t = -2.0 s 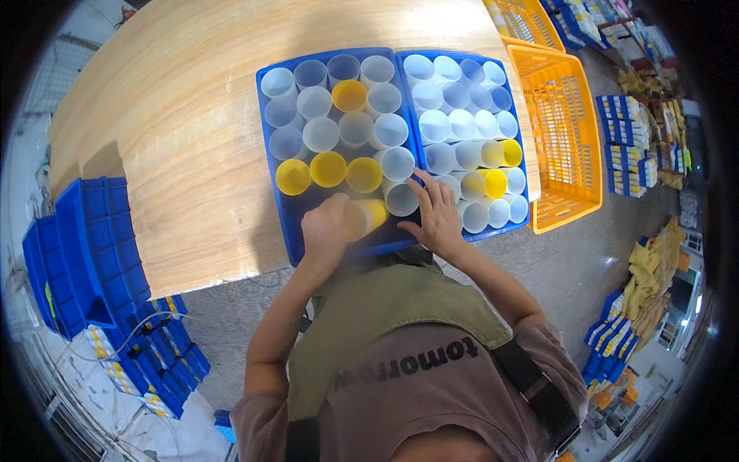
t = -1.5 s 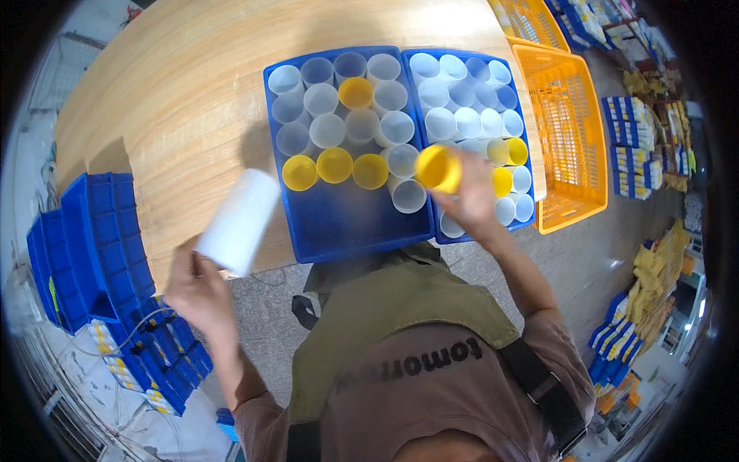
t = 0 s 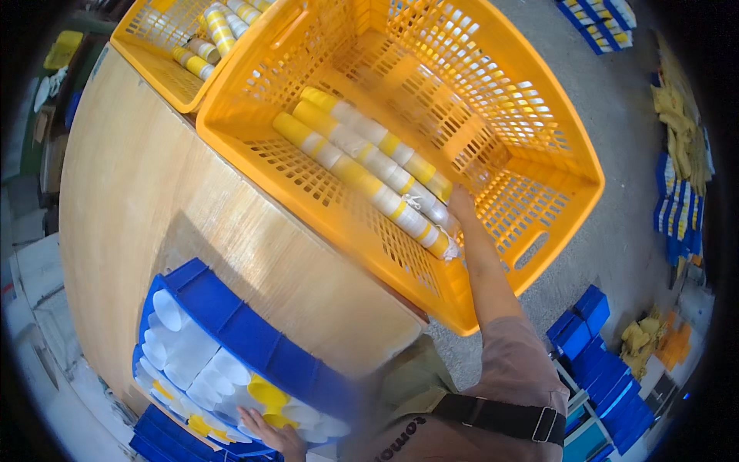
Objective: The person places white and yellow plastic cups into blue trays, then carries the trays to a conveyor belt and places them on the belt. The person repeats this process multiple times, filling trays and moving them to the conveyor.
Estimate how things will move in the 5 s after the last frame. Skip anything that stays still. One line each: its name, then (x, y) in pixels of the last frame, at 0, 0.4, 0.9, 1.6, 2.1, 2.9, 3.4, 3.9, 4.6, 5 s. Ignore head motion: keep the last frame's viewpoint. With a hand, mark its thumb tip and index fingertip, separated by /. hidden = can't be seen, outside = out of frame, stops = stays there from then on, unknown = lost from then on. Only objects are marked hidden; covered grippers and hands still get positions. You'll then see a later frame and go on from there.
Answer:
long stack of white and yellow cups: (379, 139) (399, 131) (242, 408) outside outside outside outside outside outside outside
yellow plastic cup: (316, 98) (322, 88) (134, 435) outside outside outside outside outside (175, 451) (199, 442)
left hand: (278, 421)/(248, 407) (288, 417)/(255, 399) outside/(171, 443) outside outside outside outside outside outside outside
right hand: (449, 202)/(454, 190) (475, 205)/(479, 181) (434, 422)/(422, 412) outside outside (187, 449)/(185, 438) (167, 445)/(170, 436) (164, 441)/(166, 434) (185, 450)/(167, 439) (214, 441)/(198, 433)

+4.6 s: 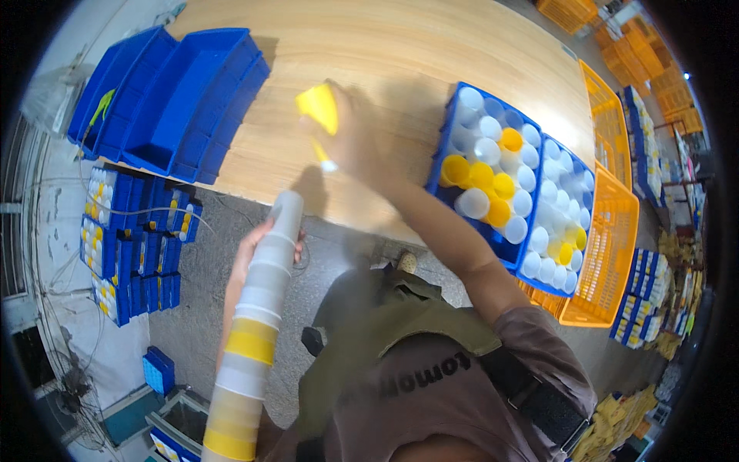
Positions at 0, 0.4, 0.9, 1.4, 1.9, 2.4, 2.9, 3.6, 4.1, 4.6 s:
long stack of white and yellow cups: (252, 341) (229, 335) (246, 274) (308, 265) (303, 287) (348, 306) (351, 271) (338, 270) (307, 289) (307, 282)
yellow plastic cup: (319, 109) (277, 156) (339, 131) (434, 154) (489, 183) (455, 195) stops
translucent white plastic cup: hidden hidden hidden hidden hidden hidden (489, 236) (504, 197) (493, 211) (479, 227)
white plastic cup: (288, 210) (244, 213) (296, 200) (376, 183) (478, 167) (528, 238) (522, 247) (507, 239) stops
white plastic cup: hidden hidden hidden hidden hidden hidden hidden (424, 192) (410, 223) (412, 221)
left hand: (272, 216)/(294, 216) (238, 227)/(263, 227) (310, 152)/(333, 167) (426, 158)/(424, 181) (410, 146)/(418, 182) (446, 239)/(435, 252) (461, 242)/(444, 236) (432, 219)/(419, 215) (410, 245)/(389, 237) (409, 243)/(392, 234)
right hand: (316, 131)/(339, 96) (287, 182)/(296, 153) (362, 117)/(338, 132) (445, 130)/(424, 131) (498, 166)/(480, 158) (460, 262)/(474, 229) (477, 255)/(496, 232) (483, 211)/(520, 186) (476, 224)/(508, 202) (463, 248)/(486, 218)

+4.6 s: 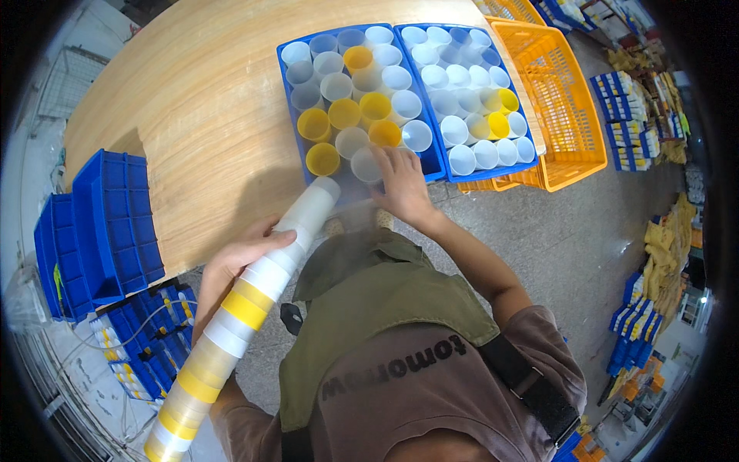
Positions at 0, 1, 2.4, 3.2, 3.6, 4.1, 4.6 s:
blue tray of cups: (358, 110) (358, 110) (358, 110) (291, 300) (245, 371) (253, 405) (253, 402)
long stack of white and yellow cups: (239, 318) (231, 327) (539, 104) hidden hidden hidden hidden
green air blow gun: (57, 278) (57, 278) (57, 278) (57, 278) (57, 278) (62, 248) (170, 392)
white plastic cup: (416, 135) (416, 135) (416, 135) (324, 358) (289, 380) (262, 384) (248, 385)
yellow plastic cup: (385, 134) (385, 134) (385, 134) (295, 352) (274, 391) (266, 400) (251, 396)
white plastic cup: (352, 143) (352, 143) (352, 143) (270, 343) (263, 400) (269, 414) (255, 407)
yellow plastic cup: (322, 159) (322, 159) (322, 159) (241, 342) (248, 413) (269, 429) (256, 421)
translucent white plastic cup: (367, 165) (339, 175) (339, 175) (234, 376) (259, 432) (279, 437) (265, 430)
white plastic cup: (382, 165) (382, 165) (382, 165) (255, 386) (271, 423) (276, 423) (260, 421)
white plastic cup: (319, 196) (401, 148) (372, 177) (306, 356) (307, 389) (300, 386) (282, 375)
white plastic cup: hidden (306, 219) (405, 170) (333, 363) (324, 377) (296, 368) (276, 361)
left hand: (294, 233)/(294, 226) (294, 257)/(296, 215) (299, 205)/(286, 206) (270, 352)/(268, 353) (285, 410)/(282, 405) (295, 413)/(298, 411) (281, 404)/(303, 412)
right hand: (375, 191)/(374, 150) (401, 174)/(393, 134) (543, 155)/(553, 131) (278, 209)/(283, 193) (131, 329)/(125, 317) (55, 256)/(59, 250) (166, 384)/(168, 376)

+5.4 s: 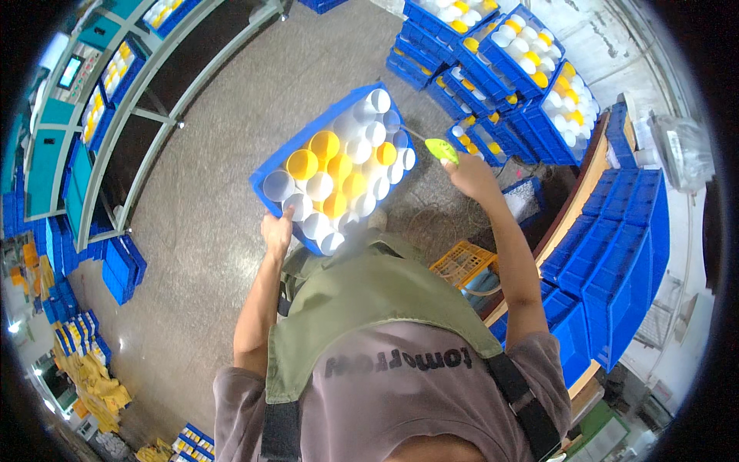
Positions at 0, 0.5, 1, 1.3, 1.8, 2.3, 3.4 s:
blue tray of cups: (337, 170) (336, 176) (327, 177) (328, 178) (312, 177) (291, 172) (189, 182)
green air blow gun: (441, 150) (425, 146) (378, 173) (349, 187) (375, 227) (381, 137) (203, 155)
white plastic cup: (349, 222) (349, 226) (347, 220) (348, 219) (340, 216) (319, 221) (222, 198)
yellow plastic cup: (335, 206) (335, 210) (335, 203) (336, 203) (322, 200) (300, 210) (206, 202)
white plastic cup: (319, 186) (321, 191) (320, 184) (322, 183) (302, 184) (276, 200) (186, 207)
yellow plastic cup: (301, 164) (304, 169) (306, 162) (306, 160) (280, 169) (252, 189) (167, 212)
translucent white plastic cup: (277, 186) (280, 191) (286, 180) (288, 178) (266, 189) (238, 215) (169, 235)
white plastic cup: (298, 207) (299, 211) (304, 201) (305, 199) (288, 206) (265, 226) (190, 230)
white plastic cup: (315, 226) (317, 230) (320, 221) (321, 221) (311, 221) (290, 236) (210, 224)
white plastic cup: (333, 244) (333, 248) (335, 240) (337, 239) (330, 237) (313, 245) (227, 219)
left hand: (291, 207)/(283, 210) (291, 213)/(281, 216) (295, 207)/(260, 206) (296, 207)/(260, 206) (281, 215)/(253, 220) (257, 228)/(258, 229) (180, 232)/(185, 232)
right hand: (442, 162)/(455, 166) (430, 158)/(441, 160) (387, 185)/(399, 177) (364, 200)/(377, 193) (385, 234)/(398, 224) (385, 149)/(403, 148) (206, 155)/(223, 146)

